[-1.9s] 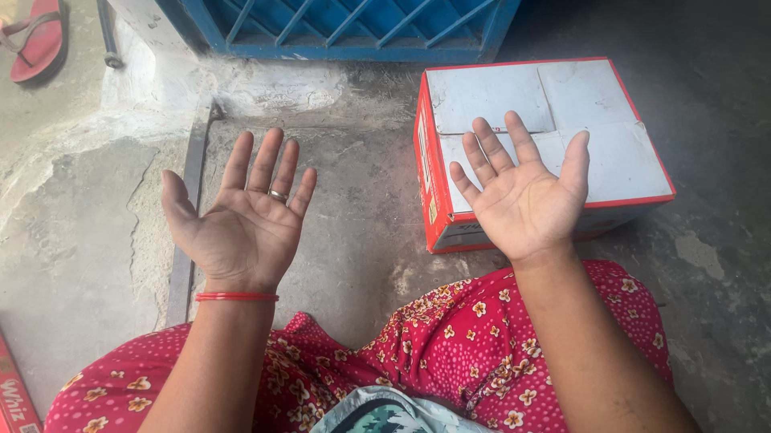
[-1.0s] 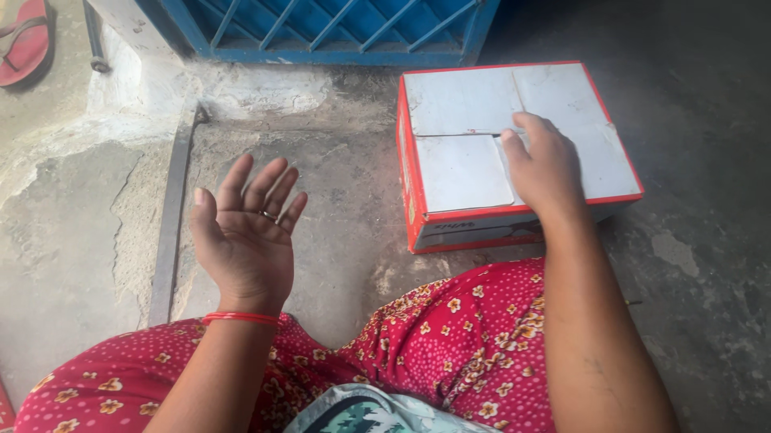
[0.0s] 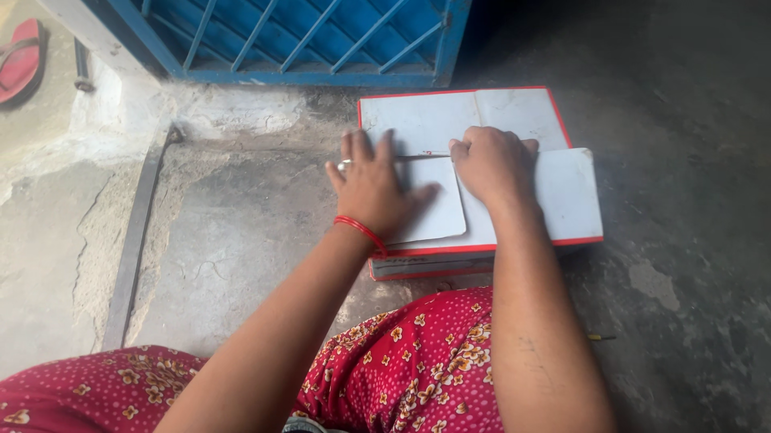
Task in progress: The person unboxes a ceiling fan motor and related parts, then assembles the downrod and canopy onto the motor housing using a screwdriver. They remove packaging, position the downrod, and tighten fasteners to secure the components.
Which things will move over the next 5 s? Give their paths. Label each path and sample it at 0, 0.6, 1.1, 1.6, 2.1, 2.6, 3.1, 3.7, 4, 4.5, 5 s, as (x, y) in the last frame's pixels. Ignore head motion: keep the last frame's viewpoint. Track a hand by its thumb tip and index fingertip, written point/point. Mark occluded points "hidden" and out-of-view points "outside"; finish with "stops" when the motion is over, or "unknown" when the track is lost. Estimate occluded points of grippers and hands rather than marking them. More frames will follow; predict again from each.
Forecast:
red and white cardboard fan box: (472, 183) (474, 178) (493, 167) (463, 203) (468, 217) (459, 210) (464, 190) (462, 193) (457, 196) (448, 190) (459, 189)
left hand: (441, 191)/(388, 128) (435, 202)/(426, 180) (356, 184)/(352, 164) (283, 196)/(275, 208) (385, 216)/(332, 184) (427, 292)/(391, 184) (423, 262)/(395, 207) (397, 253)/(391, 237) (407, 258)/(386, 231) (407, 163)/(386, 98) (390, 151)/(384, 108)
right hand: (452, 143)/(463, 155) (453, 160)/(478, 155) (467, 179)/(495, 183) (482, 206)/(511, 205) (478, 341)/(473, 288) (483, 361)/(451, 227) (465, 295)/(449, 186) (454, 272)/(473, 260) (463, 148)/(482, 110) (450, 145)/(468, 104) (536, 120)/(553, 63)

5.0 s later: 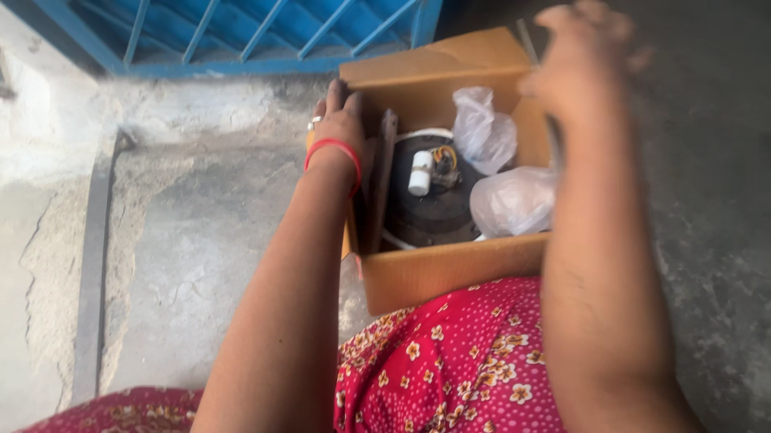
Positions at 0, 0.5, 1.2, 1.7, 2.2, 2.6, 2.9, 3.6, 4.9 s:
red and white cardboard fan box: (452, 180) (466, 186) (465, 180) (467, 174) stops
plastic-wrapped downrod: (381, 183) (381, 183) (381, 183) (381, 183) (383, 166) (390, 170) (376, 157) (161, 177) (122, 248)
left hand: (371, 144)/(359, 97) (379, 138)/(358, 99) (359, 138)/(359, 103) (344, 130)/(345, 97) (342, 126)/(344, 99) (311, 208)/(296, 168) (311, 220)/(299, 192) (186, 225)/(193, 239) (131, 277)/(118, 276)
right hand: (527, 99)/(541, 35) (602, 121)/(613, 117) (470, 146)/(466, 119) (411, 150)/(421, 127) (372, 187)/(371, 183) (368, 169)/(376, 163) (365, 138)/(373, 105) (305, 229)/(305, 171) (312, 219)/(320, 176)

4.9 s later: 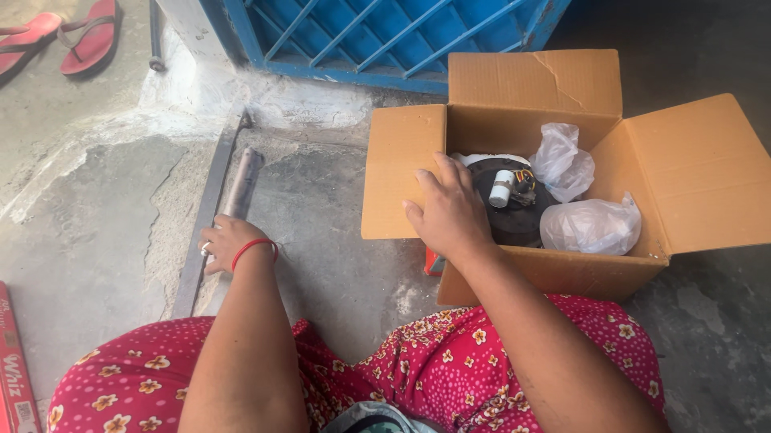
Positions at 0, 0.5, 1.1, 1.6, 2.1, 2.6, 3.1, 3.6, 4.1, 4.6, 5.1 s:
loose translucent plastic bag of parts: (563, 162) (563, 162) (564, 162) (560, 160) (601, 146) (477, 181) (207, 147) (220, 158) (233, 173) (218, 170) (218, 170)
plastic-wrapped pinkish canopy cup: (589, 226) (589, 226) (589, 226) (589, 226) (589, 226) (589, 226) (589, 226) (589, 226) (589, 226) (589, 226) (570, 220)
left hand: (234, 228)/(223, 225) (264, 205)/(252, 180) (488, 201)/(488, 149) (478, 184)/(459, 151) (502, 191)/(466, 135) (457, 249)/(426, 163) (222, 189)/(204, 191) (206, 189)/(196, 187) (269, 217)/(208, 183) (393, 247)/(354, 184) (366, 227)/(329, 174)
right hand: (407, 206)/(421, 172) (413, 197)/(425, 180) (560, 198)/(587, 167) (560, 174)/(570, 161) (678, 127)/(669, 98) (519, 158)/(476, 132) (419, 200)/(434, 159) (407, 204)/(424, 170) (410, 204)/(430, 170) (532, 191)/(561, 163) (588, 208)/(610, 195)

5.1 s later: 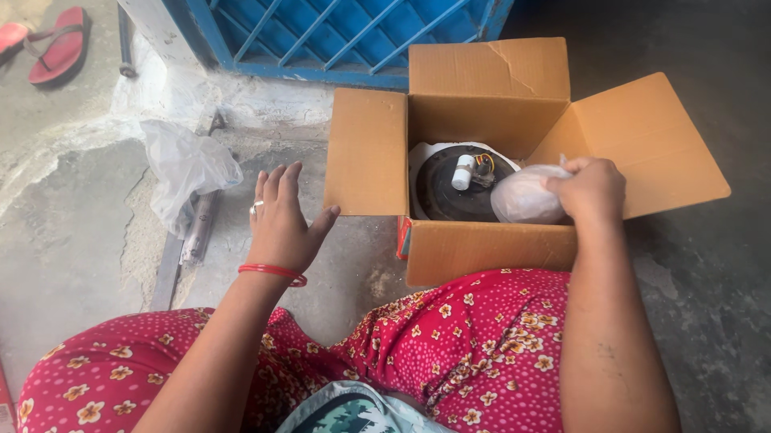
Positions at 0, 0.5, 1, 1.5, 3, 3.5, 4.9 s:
plastic-wrapped pinkish canopy cup: (530, 195) (474, 99) (289, 92) (270, 99) (279, 127) stops
left hand: (335, 213)/(295, 164) (360, 205)/(319, 138) (297, 126)/(293, 101) (274, 99)/(261, 88) (432, 168)/(419, 141) (400, 182)/(396, 144) (400, 170)/(403, 147)
right hand: (547, 184)/(566, 170) (501, 141)/(518, 119) (339, 177)/(344, 134) (367, 185)/(385, 143) (454, 172)/(479, 146) (445, 165)/(472, 173) (479, 150)/(494, 155)

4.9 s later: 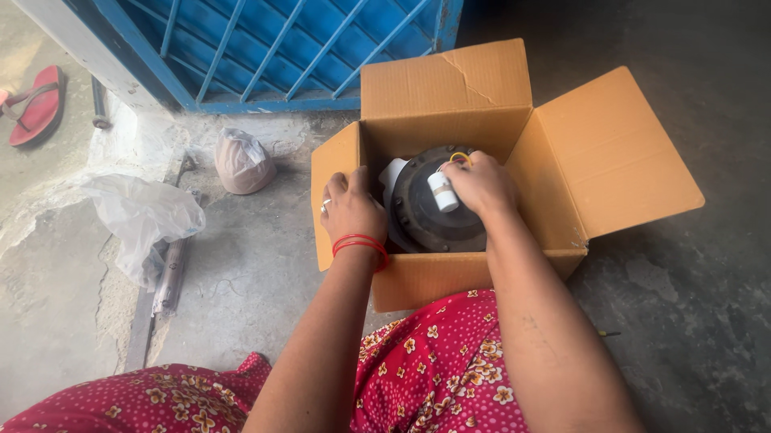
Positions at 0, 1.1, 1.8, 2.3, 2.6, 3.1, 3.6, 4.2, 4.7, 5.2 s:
red and white cardboard fan box: (464, 192) (464, 192) (464, 192) (464, 192) (464, 192) (486, 206) (502, 200) (498, 183) (494, 190) (510, 174)
round dark fan motor with white capacitor: (446, 200) (340, 264) (291, 279) (292, 288) (291, 277) stops
white foam packing ring: (440, 209) (440, 209) (440, 209) (440, 209) (440, 209) (440, 209) (478, 209) (488, 161) (496, 129) (511, 156)
left hand: (364, 197)/(366, 172) (264, 224)/(320, 225) (255, 219)/(251, 246) (269, 230)/(266, 253) (278, 209)/(260, 193) (383, 210)/(366, 183) (391, 199)/(379, 160) (400, 175)/(386, 144) (395, 179)/(385, 148) (412, 201)/(399, 160)
right hand: (445, 167)/(464, 170) (318, 244)/(341, 217) (266, 273)/(289, 246) (263, 283)/(288, 245) (354, 249)/(366, 213) (420, 303)/(429, 283) (451, 201)/(465, 177) (503, 181)/(512, 171) (540, 153)/(538, 132) (472, 199)/(483, 187)

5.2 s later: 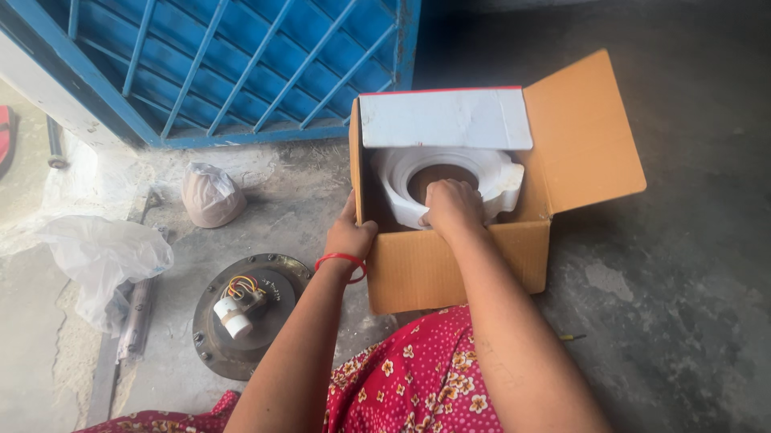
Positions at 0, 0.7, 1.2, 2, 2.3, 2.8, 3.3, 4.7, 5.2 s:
red and white cardboard fan box: (455, 198) (490, 196) (492, 189) (523, 163) (521, 173) (534, 157) (529, 142) (517, 154) (517, 154)
white foam packing ring: (448, 186) (476, 186) (478, 185) (526, 166) (526, 166) (526, 166) hidden hidden hidden
left hand: (368, 230)/(352, 191) (418, 209)/(386, 197) (418, 208)/(388, 199) (395, 184)/(374, 192) (381, 191)/(373, 198) (406, 160)/(392, 149) (467, 186)/(456, 162) (173, 305)/(143, 268) (499, 266)/(486, 234)
right hand: (424, 223)/(433, 211) (452, 209)/(459, 208) (443, 206)/(453, 203) (436, 217)/(442, 221) (401, 229)/(438, 207) (436, 203)/(464, 170) (477, 181)/(506, 168) (466, 258)/(473, 239) (513, 311)/(495, 287)

